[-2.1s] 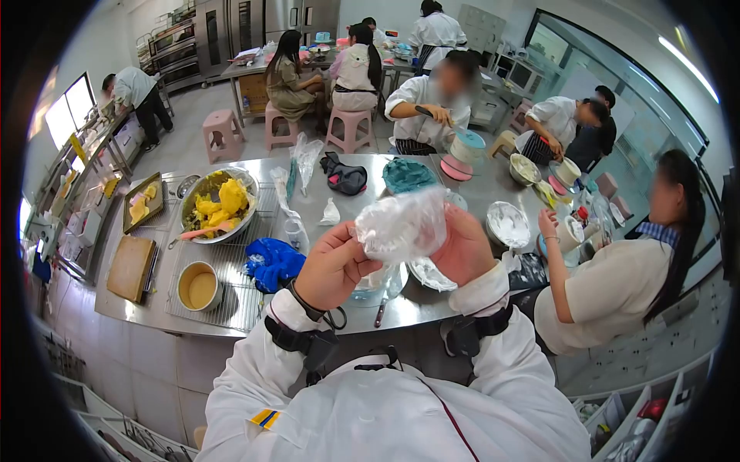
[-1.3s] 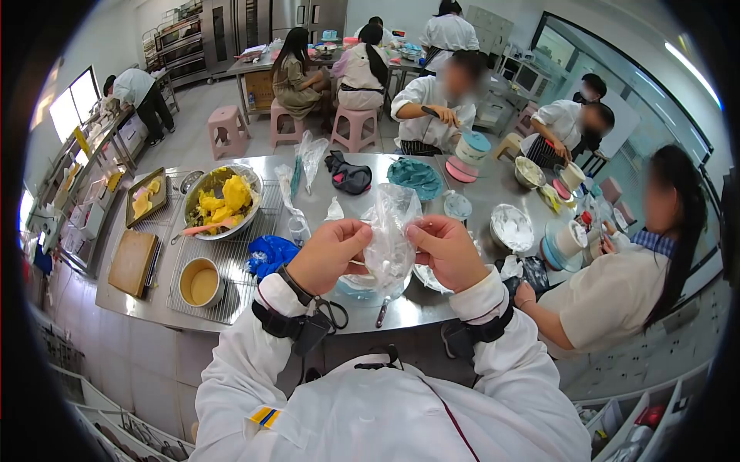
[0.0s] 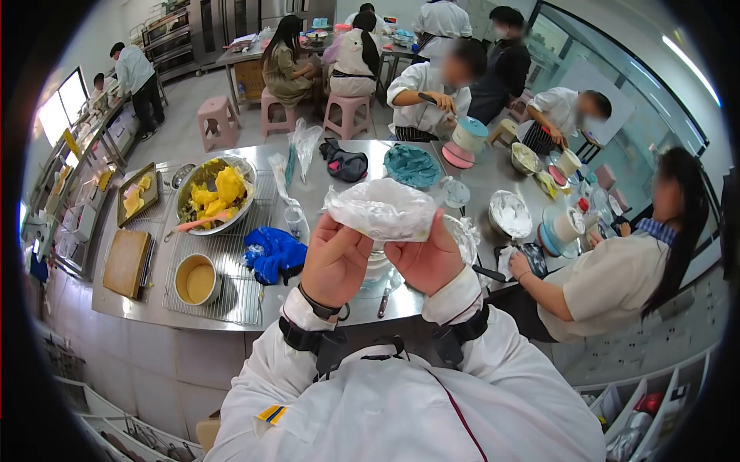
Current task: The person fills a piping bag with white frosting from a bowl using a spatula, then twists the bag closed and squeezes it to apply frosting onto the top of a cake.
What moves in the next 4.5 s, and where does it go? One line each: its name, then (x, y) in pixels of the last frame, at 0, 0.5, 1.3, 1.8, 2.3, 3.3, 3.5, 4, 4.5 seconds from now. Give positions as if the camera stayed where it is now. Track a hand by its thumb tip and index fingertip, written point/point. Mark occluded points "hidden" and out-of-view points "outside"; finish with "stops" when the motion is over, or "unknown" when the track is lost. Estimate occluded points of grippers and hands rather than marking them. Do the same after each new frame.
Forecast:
clear plastic piping bag: (382, 211) (379, 215) (369, 205) (357, 224) (357, 233) (339, 208) (333, 209) (336, 221) (346, 230)
left hand: (346, 221)/(352, 196) (325, 214)/(342, 191) (351, 220)/(339, 184) (363, 237)/(369, 213) (370, 251)/(373, 217) (358, 223)/(358, 201) (360, 222)/(358, 202) (358, 235)/(357, 210) (340, 220)/(359, 192)
right hand: (447, 207)/(404, 198) (420, 241)/(407, 204) (410, 234)/(399, 201) (393, 245)/(384, 231) (411, 226)/(391, 219) (368, 251)/(371, 233) (355, 261)/(356, 252) (362, 266)/(359, 258) (398, 259)/(399, 253)

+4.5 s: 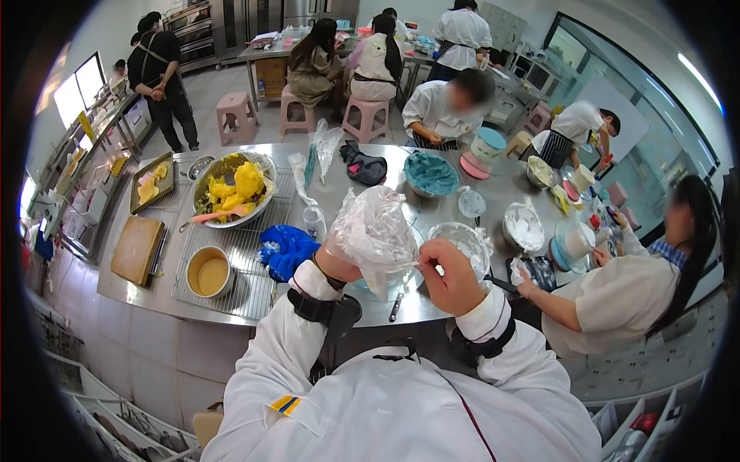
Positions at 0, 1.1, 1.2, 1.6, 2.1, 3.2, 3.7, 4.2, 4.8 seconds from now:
clear plastic piping bag: (375, 233) (374, 214) (374, 217) (381, 224) (369, 241) (366, 252) (419, 262) (430, 273) (412, 278)
black-handled metal spatula: (487, 277) (487, 277) (487, 277) (487, 277) (487, 277) (487, 277) (495, 259) (499, 259) (498, 266)
left hand: (371, 224)/(389, 197) (389, 230)/(392, 208) (388, 230)/(391, 206) (401, 235)/(408, 207) (352, 233)/(367, 217) (366, 264)/(375, 241) (425, 271)/(425, 247) (427, 269)/(433, 257) (426, 275)/(422, 265)
right hand: (422, 265)/(424, 259) (402, 252)/(400, 241) (401, 260)/(397, 248) (402, 278)/(396, 270) (407, 289)/(406, 281) (449, 293)/(457, 278) (502, 275)/(509, 277) (502, 270)/(506, 266) (508, 273)/(512, 279)

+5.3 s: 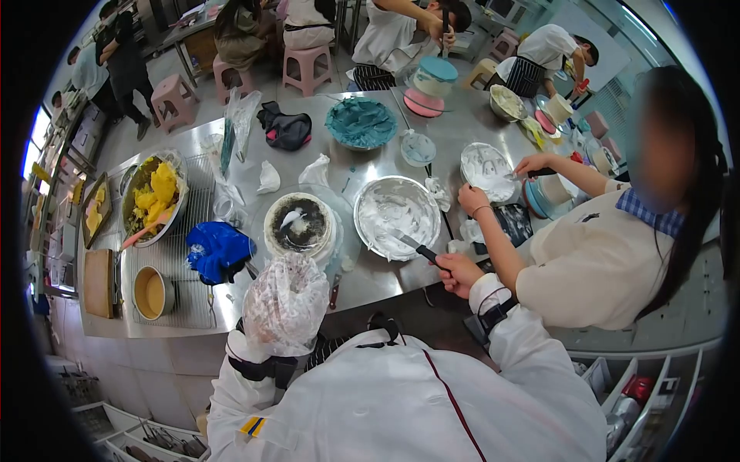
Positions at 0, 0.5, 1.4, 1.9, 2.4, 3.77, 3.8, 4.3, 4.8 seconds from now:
clear plastic piping bag: (286, 301) (304, 270) (307, 235) (259, 249) (257, 272) (302, 241) (305, 239) (310, 229) (299, 219)
black-handled metal spatula: (419, 248) (435, 221) (435, 263) (443, 231) (435, 229) (464, 212) (466, 212) (440, 242) (426, 248)
left hand: (300, 303)/(301, 279) (323, 274)/(326, 247) (336, 239)/(326, 207) (296, 244)/(286, 214) (281, 258)/(267, 233) (320, 244)/(322, 214) (324, 241)/(326, 212) (336, 233)/(333, 204) (327, 205)/(311, 178)
right hand: (438, 260)/(434, 265) (478, 271)/(469, 270) (523, 308)/(525, 291) (475, 243)/(481, 242) (464, 237)/(466, 235) (523, 259)/(511, 263) (528, 261)/(516, 264) (513, 298)/(506, 274) (518, 305)/(517, 287)

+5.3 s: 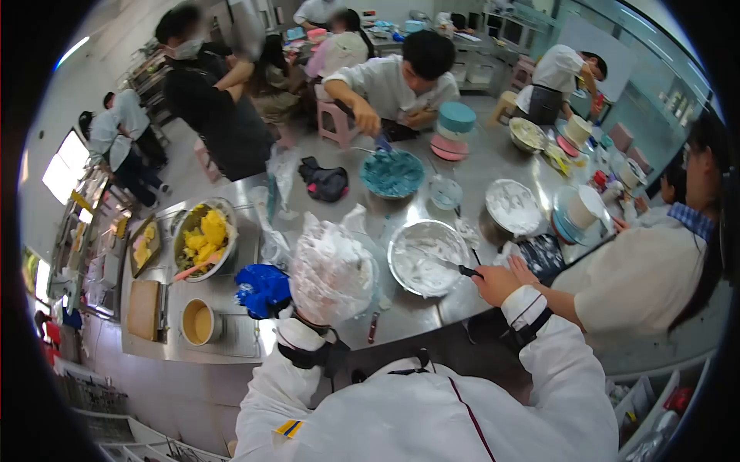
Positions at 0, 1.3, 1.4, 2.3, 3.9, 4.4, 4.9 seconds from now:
clear plastic piping bag: (331, 270) (338, 265) (347, 260) (332, 263) (383, 232) (363, 210) (376, 209)
black-handled metal spatula: (454, 267) (470, 247) (464, 241) (452, 264) (471, 255) (474, 285) (467, 273)
left hand: (351, 267)/(348, 236) (314, 258)/(334, 242) (365, 265)/(367, 239) (347, 270)/(343, 245) (408, 237)/(407, 216) (367, 199)/(367, 178) (392, 218)/(391, 194)
right hand: (476, 280)/(479, 278) (514, 289)/(506, 289) (519, 290)/(510, 288) (467, 274)/(469, 273) (516, 298)/(516, 281) (494, 301)/(490, 303) (471, 283)/(473, 262)

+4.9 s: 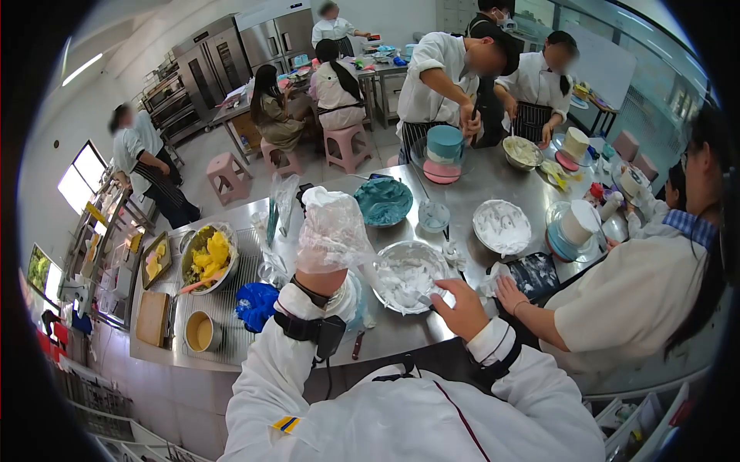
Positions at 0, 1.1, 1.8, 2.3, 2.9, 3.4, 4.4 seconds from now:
clear plastic piping bag: (335, 233) (400, 226) (386, 206) (331, 210) (348, 216) (362, 223) (366, 217)
black-handled metal spatula: (430, 293) hidden hidden hidden (422, 306) stops
left hand: (350, 242)/(349, 220) (409, 238)/(414, 216) (380, 204)/(390, 191) (313, 185)/(319, 177) (317, 184)/(348, 185) (332, 188)/(357, 189) (374, 228)/(384, 220)
right hand: (433, 303)/(437, 283) (430, 261)/(435, 263) (414, 257)/(421, 262) (356, 271)/(368, 265) (372, 227)/(374, 225) (401, 219)/(396, 215) (371, 235)/(379, 237)

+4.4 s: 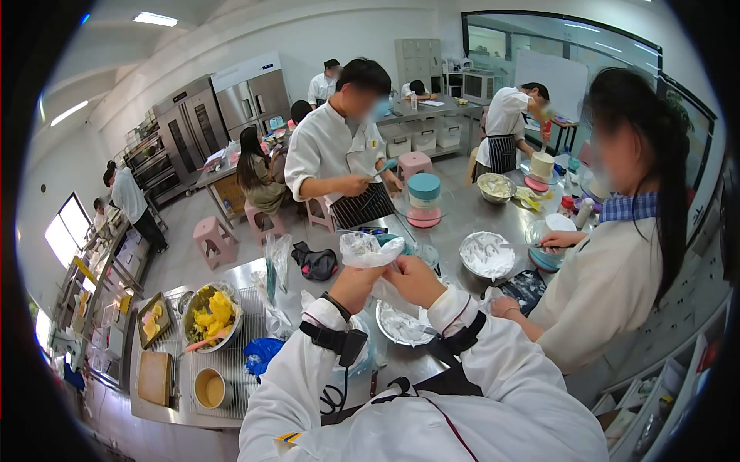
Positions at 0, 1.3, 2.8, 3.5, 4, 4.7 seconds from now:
clear plastic piping bag: (376, 256) (375, 246) (402, 251) (431, 273) (401, 338) (402, 335)
left hand: (385, 264)/(391, 257) (388, 247)/(392, 255) (415, 248)/(414, 253) (297, 368)/(299, 369) (299, 362)/(309, 366) (305, 366)/(315, 370)
right hand: (383, 270)/(388, 273) (378, 267)/(376, 264) (400, 265)/(400, 276) (440, 248)/(437, 257) (418, 317)/(410, 326) (417, 317)/(407, 325)

